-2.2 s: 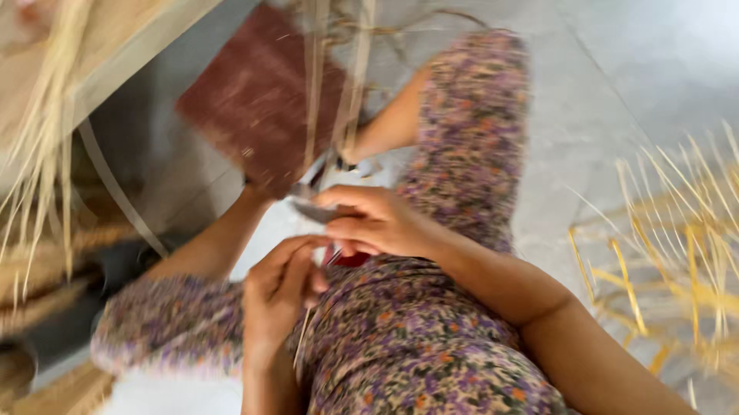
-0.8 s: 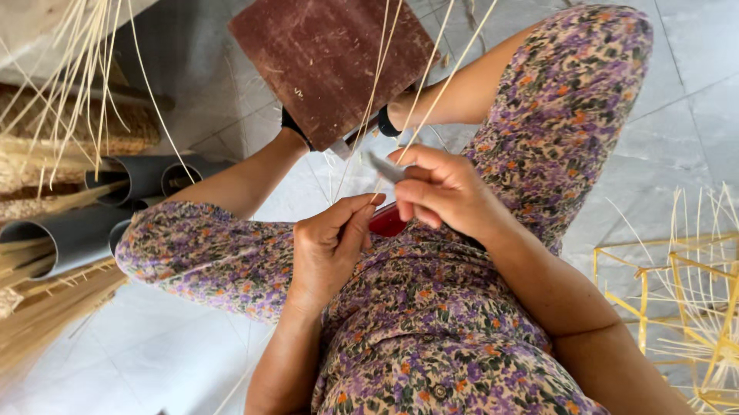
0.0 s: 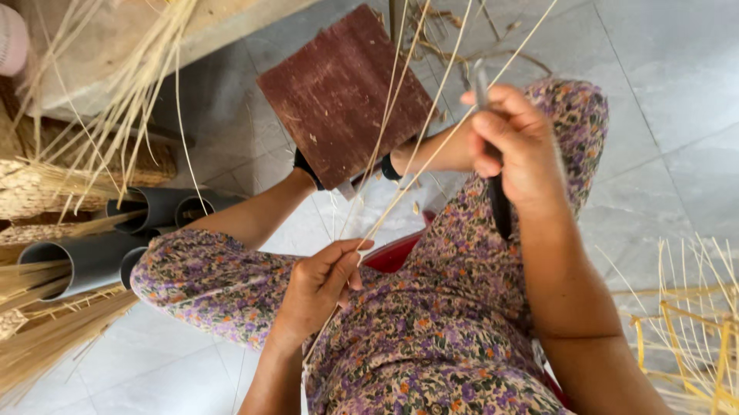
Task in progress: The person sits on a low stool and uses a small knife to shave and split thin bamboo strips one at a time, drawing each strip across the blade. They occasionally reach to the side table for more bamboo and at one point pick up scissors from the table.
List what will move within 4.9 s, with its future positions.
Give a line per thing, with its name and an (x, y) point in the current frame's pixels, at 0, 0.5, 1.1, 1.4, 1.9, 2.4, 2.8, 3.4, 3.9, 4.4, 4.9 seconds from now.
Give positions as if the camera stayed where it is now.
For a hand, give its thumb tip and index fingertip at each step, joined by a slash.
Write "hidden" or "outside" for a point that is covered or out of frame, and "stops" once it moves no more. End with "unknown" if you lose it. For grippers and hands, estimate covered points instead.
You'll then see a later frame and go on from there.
black-handled knife: (492, 156) (499, 8) (485, 16) (462, 16) (449, 14) (451, 19) (448, 24) (449, 29) (436, 29) (448, 32) (435, 33)
thin bamboo strip: (445, 141) (422, 56) (422, 23) stops
left hand: (354, 256)/(369, 245) (372, 155)/(373, 149) (338, 111)/(317, 87) (185, 4)/outside outside unknown
right hand: (483, 115)/(472, 100) outside outside outside outside outside outside outside (415, 1)/outside (429, 5)/outside (415, 7)/(408, 0)

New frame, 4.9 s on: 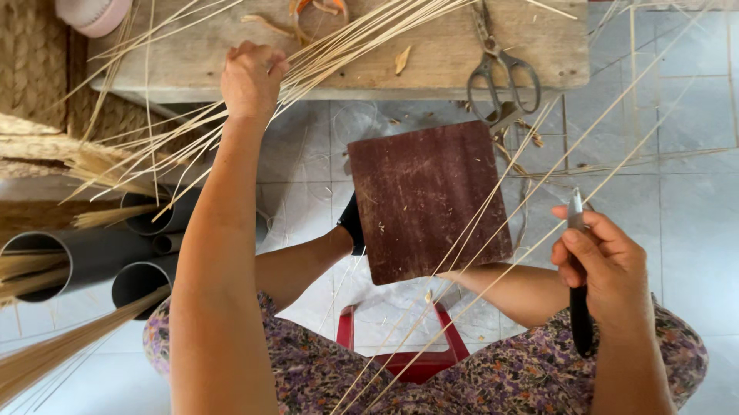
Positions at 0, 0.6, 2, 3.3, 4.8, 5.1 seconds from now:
black-handled knife: (578, 269) (590, 278) (586, 304) outside outside outside
thin bamboo strip: hidden (169, 76) hidden outside (447, 386) (471, 356)
left hand: (285, 64)/(280, 59) outside (404, 231)/(438, 239) (413, 308)/(444, 303) outside outside/(469, 381)
right hand: (569, 232)/(559, 213) (580, 240)/(567, 219) (589, 252)/(578, 229) outside outside outside

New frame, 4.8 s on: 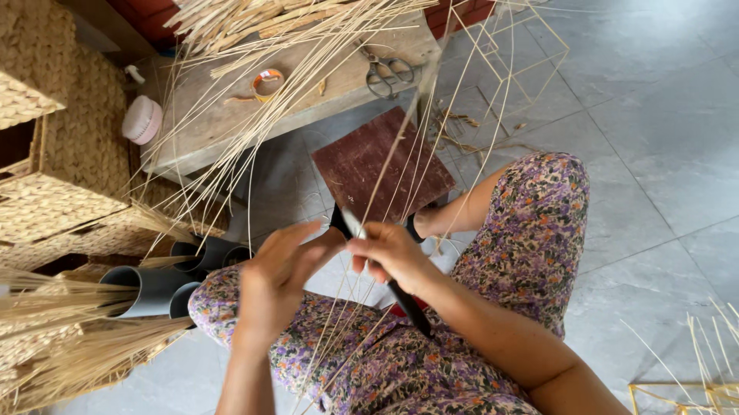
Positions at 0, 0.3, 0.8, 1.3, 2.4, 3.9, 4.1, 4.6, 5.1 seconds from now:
black-handled knife: (385, 273) (385, 285) (467, 248) (467, 251) (454, 261) (464, 266) (476, 276) (481, 264) (460, 264)
thin bamboo strip: (375, 196) (373, 161) (355, 227) (429, 243) (406, 230) (395, 253) (395, 244) (397, 250) (399, 256)
left hand: (309, 265)/(304, 239) (372, 181)/(367, 162) (349, 249)/(361, 241) (377, 318)/(387, 297) (403, 244)/(406, 224) (414, 256)/(418, 235) (433, 229)/(440, 212) (434, 232)/(439, 217) (436, 238)/(438, 221)
right hand: (354, 243)/(355, 248) (344, 249)/(348, 258) (443, 227)/(428, 207) (448, 228)/(436, 219) (440, 262)/(438, 206) (457, 246)/(444, 208) (477, 253)/(462, 214) (492, 256)/(471, 217) (473, 255)/(449, 216)

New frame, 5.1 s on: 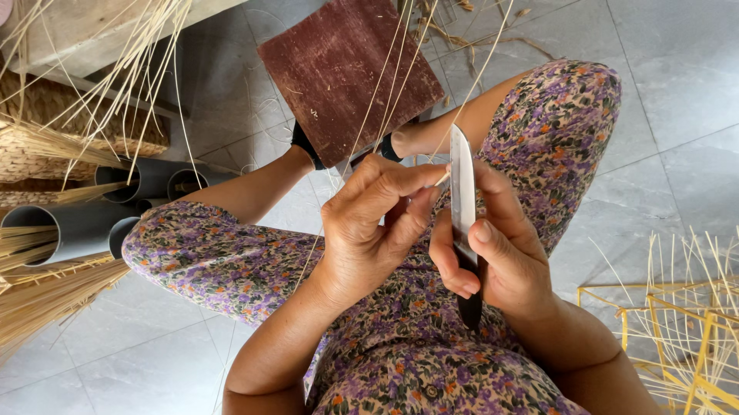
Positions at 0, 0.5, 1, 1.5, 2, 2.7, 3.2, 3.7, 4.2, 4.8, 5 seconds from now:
black-handled knife: (465, 231) (460, 235) (454, 235) (457, 232) (452, 226) (452, 228) (456, 223) (453, 226) (451, 225) (450, 225) (448, 231)
left hand: (432, 189)/(439, 169) (428, 193)/(432, 170) (427, 198)/(431, 173) (425, 200)/(432, 172) (426, 191)/(432, 168) (424, 189)/(425, 169) (416, 185)/(422, 172) (416, 187)/(424, 168) (409, 191)/(418, 172) stops
right hand: (486, 222)/(452, 159) (478, 232)/(449, 169) (472, 236)/(449, 172) (475, 232)/(454, 179) (471, 223)/(446, 167) (470, 217)/(443, 168) (478, 211)/(451, 160) (472, 211)/(447, 170) (470, 209)/(441, 168) (468, 211)/(439, 175) (464, 213)/(440, 176)

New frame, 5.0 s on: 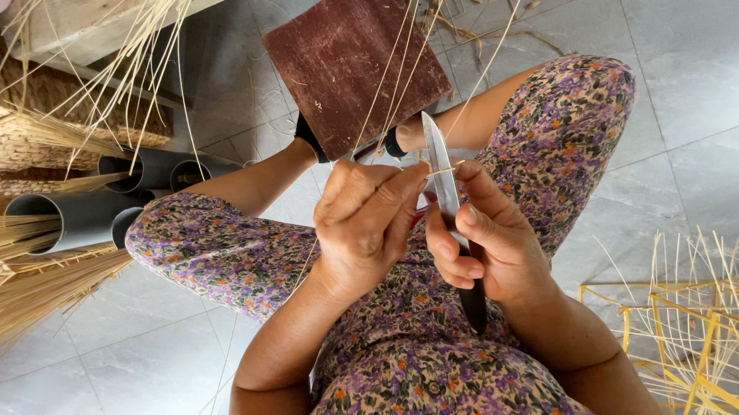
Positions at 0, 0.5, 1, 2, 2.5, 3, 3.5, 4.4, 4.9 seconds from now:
black-handled knife: (455, 225) (452, 217) (451, 220) (449, 207) (461, 210) (442, 221) (437, 223) (431, 247) (430, 213)
thin bamboo strip: (375, 213) (380, 212) (406, 183) (374, 154) (367, 176) (388, 178) (393, 163) (397, 169) (386, 152)
left hand: (419, 187)/(421, 166) (424, 189)/(420, 163) (434, 171)/(417, 163) (393, 143)/(397, 131) (402, 122)/(402, 110) (423, 109)/(419, 100) (436, 115)/(433, 108) (457, 126)/(437, 129) (426, 118)/(418, 108)
right hand: (472, 207)/(448, 169) (472, 198)/(448, 173) (460, 196)/(439, 167) (461, 175)/(433, 153) (481, 186)/(425, 141) (463, 192)/(415, 141) (456, 187)/(413, 145) (435, 198)/(411, 195) (436, 176)/(398, 145)

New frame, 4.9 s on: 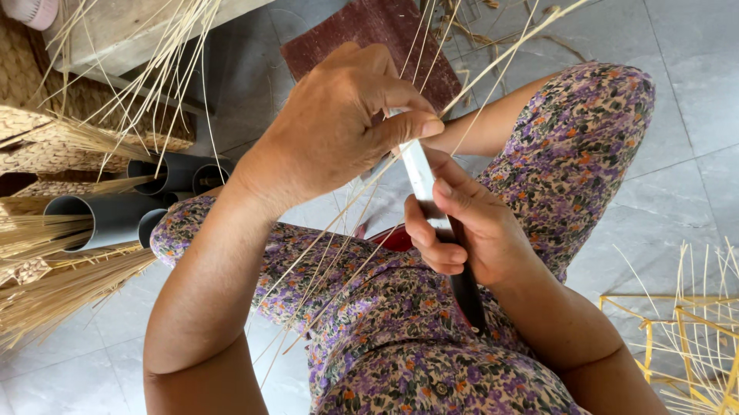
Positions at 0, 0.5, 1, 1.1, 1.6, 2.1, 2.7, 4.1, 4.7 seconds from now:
black-handled knife: (438, 219) (386, 263) (427, 222) (417, 231) (412, 227) (386, 250) (419, 213) (374, 243) (467, 221)
thin bamboo strip: (395, 159) (375, 171) (381, 159) (381, 158) (377, 158) (378, 149) (389, 143) (257, 108) (133, 149)
left hand: (433, 127)/(425, 117) (465, 59)/(462, 67) (420, 128)/(415, 126) (426, 113)/(422, 117) (410, 131)/(408, 127) (442, 72)/(426, 71) (372, 153)/(363, 125) (257, 95)/(274, 98) outside/(14, 86)
right hand: (444, 183)/(407, 152) (381, 224)/(347, 205) (421, 187)/(389, 158) (408, 195)/(376, 170) (406, 192)/(377, 164) (374, 210)/(345, 193) (412, 180)/(388, 155) (369, 249)/(344, 221) (447, 200)/(424, 174)

